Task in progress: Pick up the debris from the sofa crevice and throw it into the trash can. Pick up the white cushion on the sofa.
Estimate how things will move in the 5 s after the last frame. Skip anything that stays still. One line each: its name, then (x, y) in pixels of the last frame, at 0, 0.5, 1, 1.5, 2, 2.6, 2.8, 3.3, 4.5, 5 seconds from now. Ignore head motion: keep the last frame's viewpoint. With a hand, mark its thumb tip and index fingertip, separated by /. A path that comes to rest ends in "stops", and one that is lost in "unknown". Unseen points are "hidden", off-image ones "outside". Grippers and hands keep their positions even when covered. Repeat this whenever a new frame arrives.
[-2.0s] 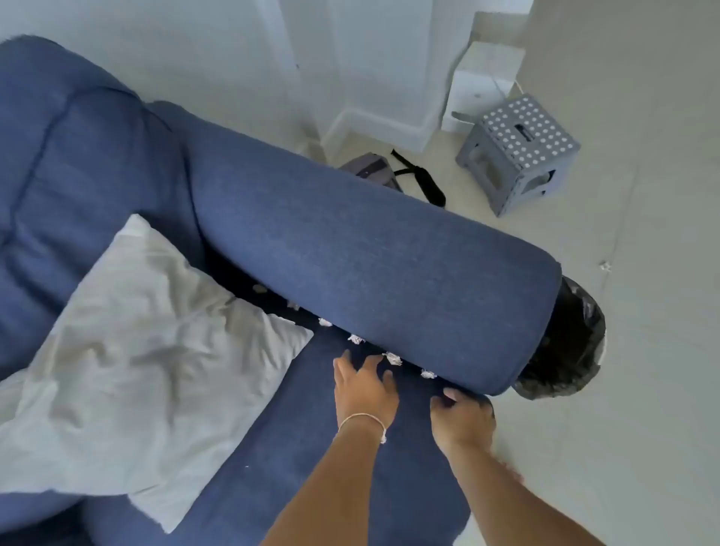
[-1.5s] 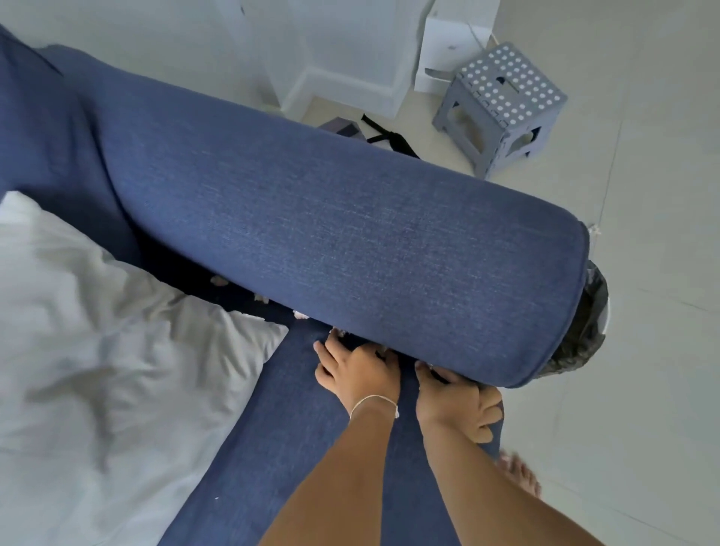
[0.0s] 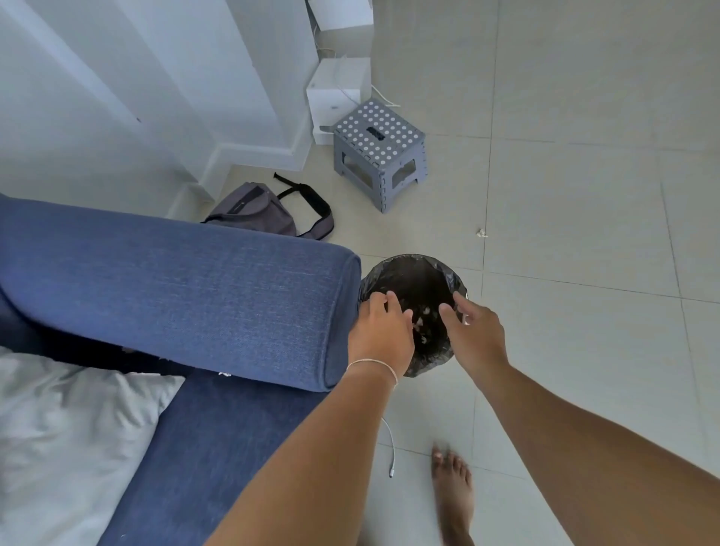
crumpled white paper scrap: (198, 363) (198, 363) (198, 363) (196, 363) (199, 378) (383, 268) (398, 245) (391, 252) hidden hidden
crumpled white paper scrap: (225, 374) (225, 374) (225, 374) (230, 369) (235, 378) (398, 375) (430, 323) (415, 312) hidden hidden
left hand: (406, 309)/(388, 289) (347, 409)/(351, 388) (198, 395)/(196, 380) (193, 366)/(194, 364) (206, 375)/(204, 369) (388, 274)/(385, 263) (400, 247)/(398, 246) (396, 252)/(391, 252) (266, 244)/(262, 229) (36, 451)/(31, 430)
right hand: (445, 303)/(455, 289) (390, 366)/(396, 359) (216, 415)/(230, 397) (225, 364)/(243, 376) (226, 378)/(228, 381) (388, 377)/(398, 379) (419, 324)/(429, 328) (426, 300)/(446, 296) (335, 245)/(354, 235) (113, 369)/(125, 331)

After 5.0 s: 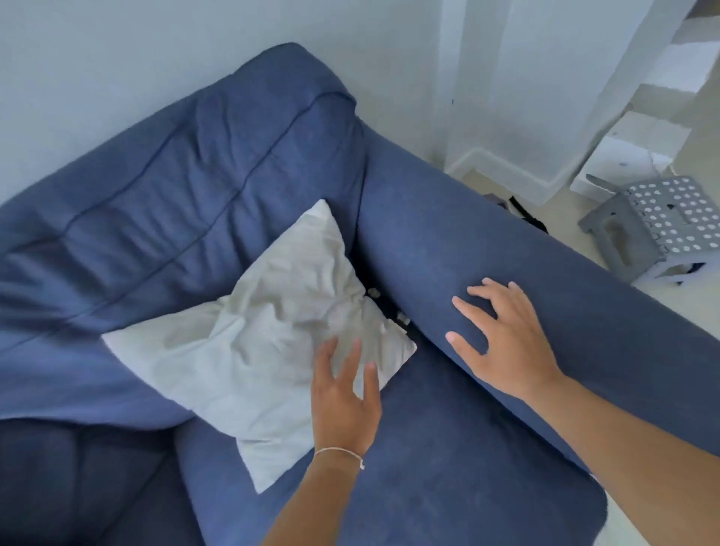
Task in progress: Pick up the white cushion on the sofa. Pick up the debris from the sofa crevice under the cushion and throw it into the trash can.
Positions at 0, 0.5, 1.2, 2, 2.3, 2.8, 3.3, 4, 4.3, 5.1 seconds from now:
white cushion: (276, 343) (286, 345) (365, 472) (361, 457) stops
crumpled white paper scrap: hidden hidden (273, 350) (273, 350) (273, 350) (283, 345) (294, 341) (554, 302) outside outside
crumpled white paper scrap: hidden hidden (296, 330) (296, 330) (296, 330) (305, 326) (314, 321) (669, 295) outside hidden
left hand: (368, 363)/(359, 339) (221, 375)/(140, 381) (261, 494)/(224, 494) (308, 372)/(298, 363) (301, 359)/(285, 353) (281, 353)/(279, 355) (302, 343)/(303, 340) (549, 310)/(554, 315) outside outside
right hand: (452, 334)/(460, 302) (316, 347)/(342, 273) (377, 455)/(391, 409) (319, 356)/(315, 346) (304, 341)/(314, 327) (307, 328)/(315, 328) (315, 323)/(319, 318) (649, 298)/(642, 286) outside outside

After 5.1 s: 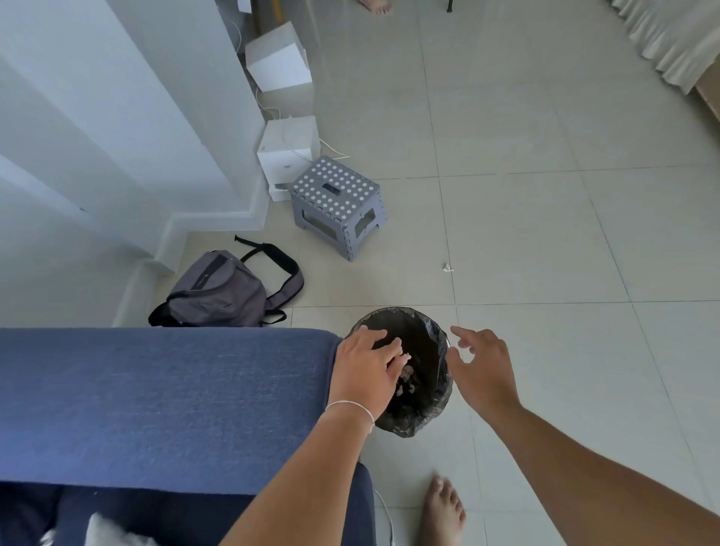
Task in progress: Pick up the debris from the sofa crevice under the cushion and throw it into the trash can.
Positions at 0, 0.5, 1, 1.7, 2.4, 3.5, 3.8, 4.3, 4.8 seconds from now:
crumpled white paper scrap: (47, 538) (47, 538) (47, 538) (47, 538) hidden (216, 408) (324, 363) (386, 334) hidden
crumpled white paper scrap: (136, 475) (136, 475) (136, 475) (136, 475) (155, 462) (341, 375) (412, 357) hidden hidden
left hand: (400, 355)/(397, 340) (286, 380)/(276, 360) (85, 515)/(48, 499) (50, 544)/outside (40, 539)/outside (222, 403)/(224, 405) (337, 360)/(331, 358) (397, 339)/(375, 327) (257, 386)/(244, 360)
right hand: (453, 349)/(449, 330) (393, 340)/(395, 321) (161, 447)/(160, 421) (101, 511)/(135, 489) (137, 458)/(184, 463) (339, 379)/(344, 379) (412, 357)/(422, 352) (451, 334)/(446, 346) (375, 327)/(373, 320)

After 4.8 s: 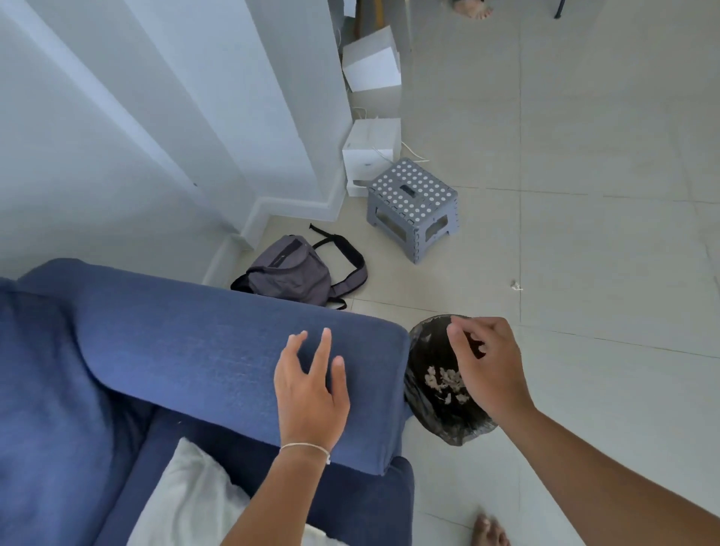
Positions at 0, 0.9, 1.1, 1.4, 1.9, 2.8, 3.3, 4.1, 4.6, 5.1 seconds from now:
crumpled white paper scrap: (179, 407) (179, 407) (179, 407) (179, 407) (177, 405) (194, 422) (465, 346) hidden hidden hidden
tiny white crumb: (179, 421) (179, 421) (179, 421) (179, 421) (179, 421) (179, 421) (179, 421) (179, 421) (179, 421) (164, 430)
left hand: (334, 360)/(325, 335) (160, 427)/(140, 415) (170, 416)/(149, 405) (173, 415)/(163, 412) (171, 408)/(176, 414) (206, 422)/(201, 425) (462, 360)/(456, 352) (336, 345)/(320, 322) (184, 462)/(155, 447) (172, 427)/(170, 422)
right hand: (451, 327)/(448, 321) (165, 392)/(158, 345) (174, 392)/(161, 344) (177, 388)/(164, 342) (178, 386)/(164, 341) (262, 396)/(258, 347) (496, 349)/(504, 321) (392, 341)/(394, 312) (170, 394)/(174, 341) (165, 372)/(163, 322)

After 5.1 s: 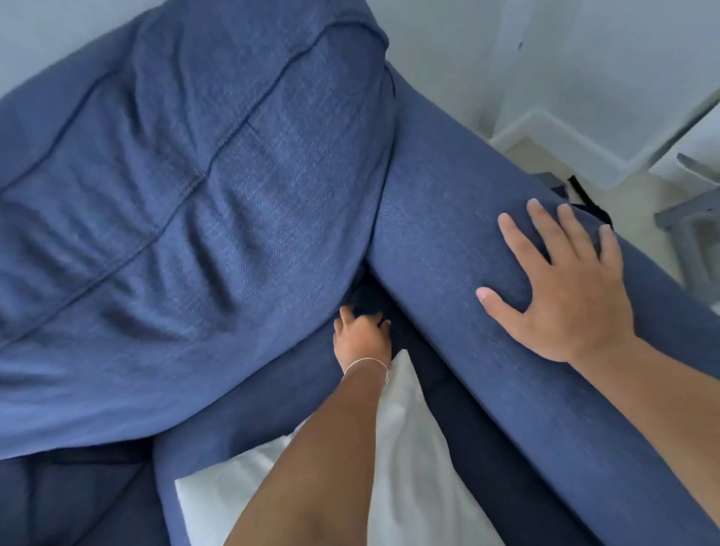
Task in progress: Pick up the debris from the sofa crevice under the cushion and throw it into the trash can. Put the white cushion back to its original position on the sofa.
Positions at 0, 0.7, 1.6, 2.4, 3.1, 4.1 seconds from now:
white cushion: (394, 495) (394, 495) (394, 495) (394, 495) (394, 495) (309, 352)
tiny white crumb: (383, 334) (364, 321) outside outside hidden hidden
left hand: (387, 322)/(382, 312) (361, 321)/(370, 326) outside outside (575, 491)/(539, 414) (122, 475)/(98, 447)
right hand: (485, 288)/(511, 220) (487, 286)/(512, 219) outside outside outside (278, 385)/(285, 334)

